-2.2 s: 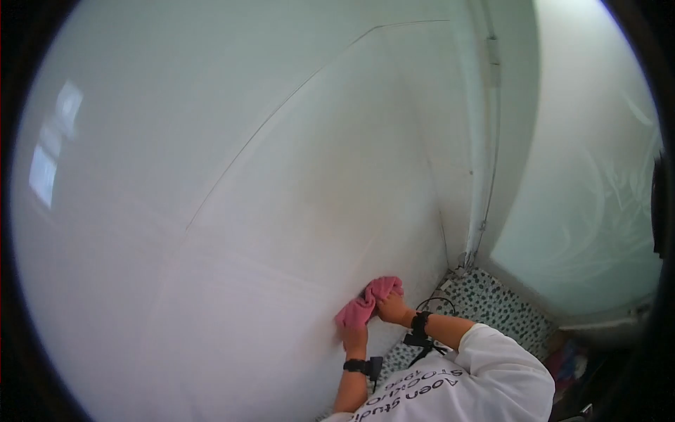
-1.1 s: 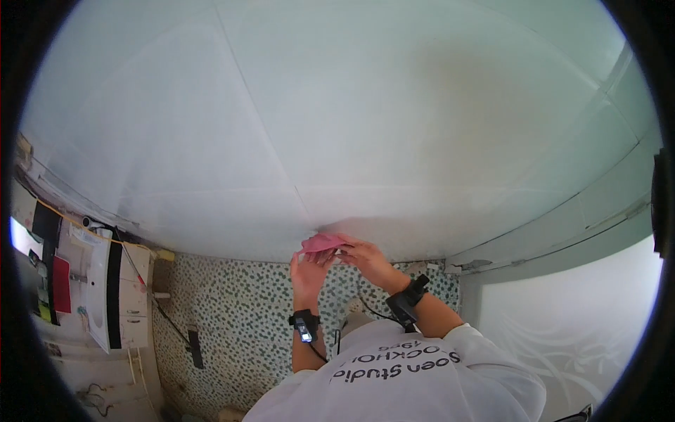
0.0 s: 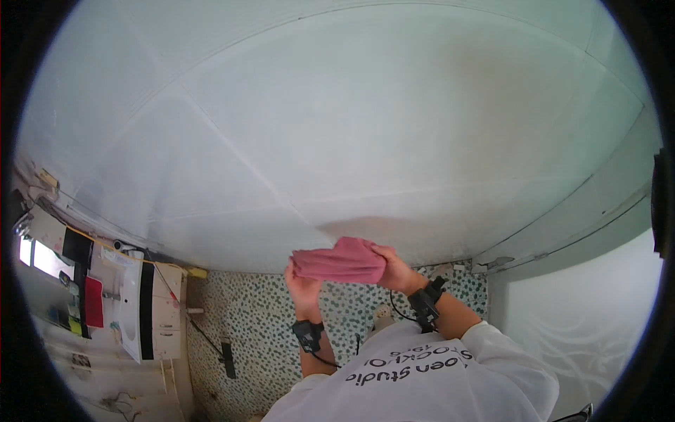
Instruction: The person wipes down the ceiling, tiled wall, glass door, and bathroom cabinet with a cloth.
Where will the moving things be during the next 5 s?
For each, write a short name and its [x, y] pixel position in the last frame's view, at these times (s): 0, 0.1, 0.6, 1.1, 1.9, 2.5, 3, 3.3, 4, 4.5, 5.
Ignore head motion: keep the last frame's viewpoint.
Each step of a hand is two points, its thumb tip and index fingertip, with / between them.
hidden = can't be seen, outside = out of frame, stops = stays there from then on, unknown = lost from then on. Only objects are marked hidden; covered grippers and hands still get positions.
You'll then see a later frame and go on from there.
pink cloth: [340, 263] [336, 250] [393, 212] [489, 204] [303, 211] [497, 187] [423, 207] [328, 248] [403, 223] [450, 230] [323, 250]
left hand: [287, 259]/[296, 249] [278, 249]/[287, 239] [321, 210]/[335, 198] [443, 212]/[444, 200] [266, 265]/[276, 251] [465, 199]/[469, 191] [395, 245]/[407, 242] [334, 280]/[344, 279] [360, 227]/[363, 218] [418, 231]/[418, 223] [285, 254]/[288, 250]
right hand: [375, 244]/[357, 244] [368, 234]/[350, 236] [428, 202]/[415, 209] [513, 199]/[509, 202] [302, 214]/[307, 212] [530, 177]/[528, 173] [442, 198]/[437, 192] [321, 234]/[318, 233] [452, 217]/[442, 213] [478, 223]/[476, 219] [357, 256]/[352, 252]

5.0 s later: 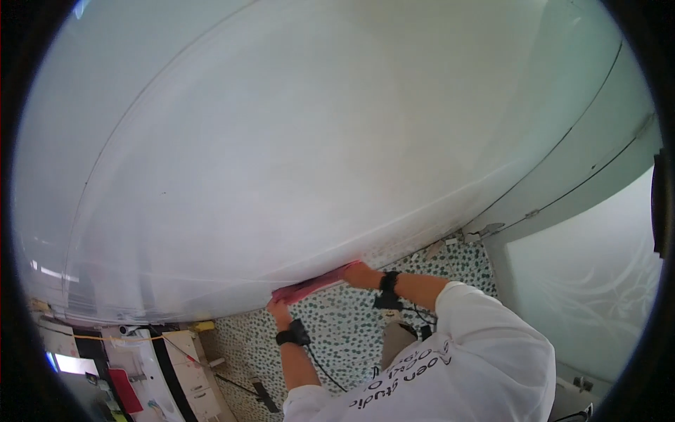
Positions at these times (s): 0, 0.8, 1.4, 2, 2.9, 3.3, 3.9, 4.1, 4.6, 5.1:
pink cloth: [315, 283] [405, 244] [464, 202] [263, 273] [297, 259] [342, 247] [231, 285] [198, 296] [123, 297] [85, 272]
left hand: [281, 297]/[283, 292] [368, 264]/[369, 260] [414, 226]/[414, 210] [217, 290]/[212, 279] [224, 277]/[221, 261] [272, 266]/[268, 264] [194, 292]/[193, 277] [172, 304]/[172, 292] [113, 310]/[105, 297] [83, 266]/[65, 251]
right hand: [349, 279]/[343, 276] [427, 236]/[430, 235] [504, 176]/[499, 178] [277, 259]/[300, 256] [382, 215]/[380, 213] [434, 204]/[428, 203] [263, 265]/[262, 263] [201, 290]/[200, 283] [117, 285]/[122, 280] [71, 272]/[63, 253]

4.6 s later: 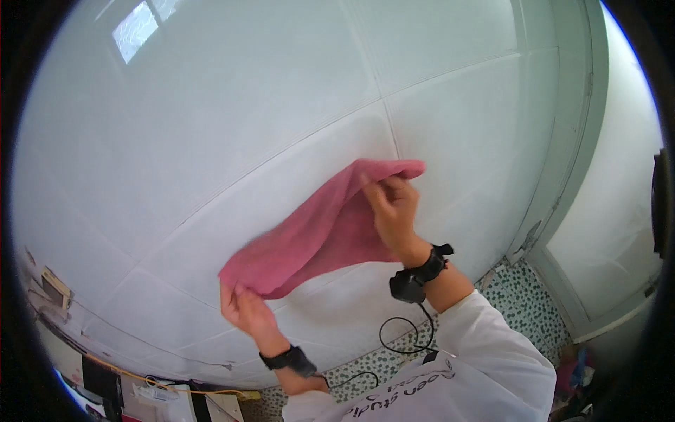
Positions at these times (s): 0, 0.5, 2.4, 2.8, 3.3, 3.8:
pink cloth: [322, 229] [333, 154] [475, 83] [531, 87] [537, 86] [514, 117]
left hand: [239, 286]/[226, 269] [304, 161]/[279, 138] [443, 108]/[439, 62] [537, 100]/[536, 80] [535, 93]/[535, 71] [500, 132]/[498, 100]
right hand: [367, 181]/[366, 183] [388, 114]/[393, 96] [484, 80]/[481, 57] [538, 97]/[541, 80] [538, 89]/[543, 78] [519, 115]/[511, 111]

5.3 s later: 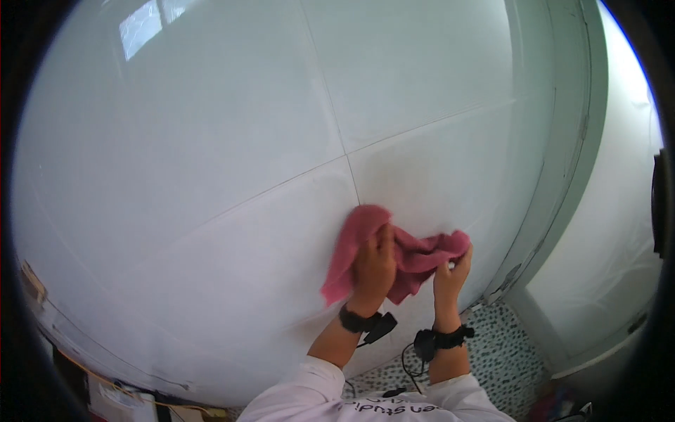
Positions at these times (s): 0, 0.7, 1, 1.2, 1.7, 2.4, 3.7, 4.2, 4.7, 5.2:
pink cloth: [399, 254] [373, 240] [373, 256] [382, 259] [354, 258] [300, 272] [430, 220] [344, 265] [225, 322] [245, 333]
left hand: [383, 247]/[381, 220] [391, 247]/[380, 225] [364, 257]/[354, 241] [345, 264]/[342, 259] [327, 279]/[307, 260] [268, 295]/[231, 302] [420, 226]/[414, 209] [315, 281]/[301, 279] [206, 331]/[184, 333] [233, 336]/[208, 339]
right hand: [443, 250]/[453, 238] [424, 256]/[388, 263] [427, 255]/[408, 254] [440, 252]/[431, 245] [371, 251]/[372, 236] [294, 286]/[290, 265] [442, 215]/[450, 202] [350, 271]/[354, 255] [221, 333]/[213, 324] [241, 340]/[234, 333]

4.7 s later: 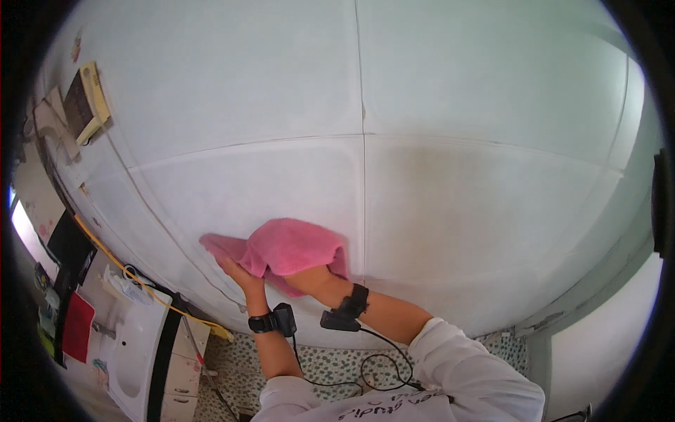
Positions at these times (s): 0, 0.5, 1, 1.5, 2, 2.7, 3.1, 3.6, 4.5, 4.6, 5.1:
pink cloth: [282, 250] [300, 272] [407, 255] [520, 258] [496, 276] [337, 290] [330, 284] [348, 272] [460, 292] [456, 297] [419, 286]
left hand: [250, 252]/[219, 245] [283, 270]/[247, 262] [384, 257]/[351, 238] [502, 264]/[501, 250] [480, 274]/[483, 264] [310, 299]/[302, 290] [301, 284]/[272, 276] [302, 276]/[283, 261] [451, 291]/[453, 285] [448, 295]/[450, 290] [394, 278]/[397, 270]
right hand: [275, 261]/[270, 246] [295, 277]/[291, 266] [417, 250]/[419, 239] [531, 255]/[541, 244] [501, 277]/[507, 269] [360, 299]/[357, 284] [342, 293]/[336, 277] [377, 287]/[376, 268] [471, 301]/[481, 293] [467, 303]/[477, 296] [439, 289]/[452, 276]

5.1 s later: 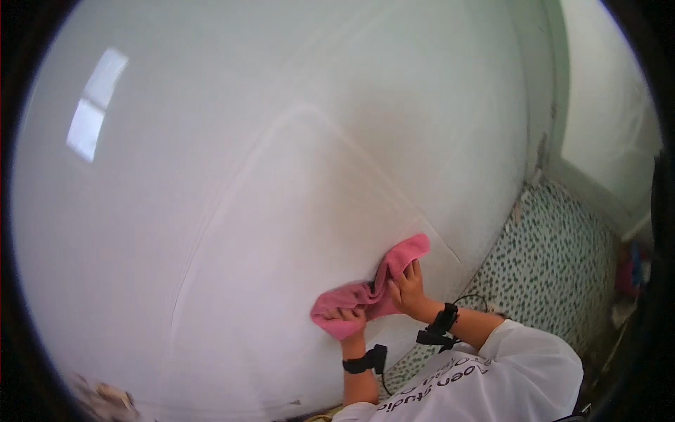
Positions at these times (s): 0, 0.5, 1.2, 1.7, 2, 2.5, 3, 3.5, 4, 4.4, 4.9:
pink cloth: [373, 292] [327, 317] [355, 356] [401, 383] [370, 385] [374, 402] [291, 404] [263, 364] [242, 368] [189, 386] [175, 388]
left hand: [351, 304]/[345, 297] [319, 348]/[303, 344] [350, 369]/[339, 365] [412, 399]/[422, 391] [394, 397]/[402, 386] [370, 408]/[377, 400] [278, 403]/[291, 405] [270, 377]/[260, 372] [246, 373]/[234, 364] [198, 393]/[191, 391] [186, 400]/[184, 395]
right hand: [391, 280]/[388, 261] [341, 306]/[338, 283] [388, 341]/[387, 339] [393, 376]/[391, 381] [394, 385]/[392, 389] [364, 408]/[366, 409] [312, 396]/[308, 390] [285, 356]/[278, 349] [254, 364]/[243, 351] [193, 400]/[186, 393] [181, 404]/[176, 398]

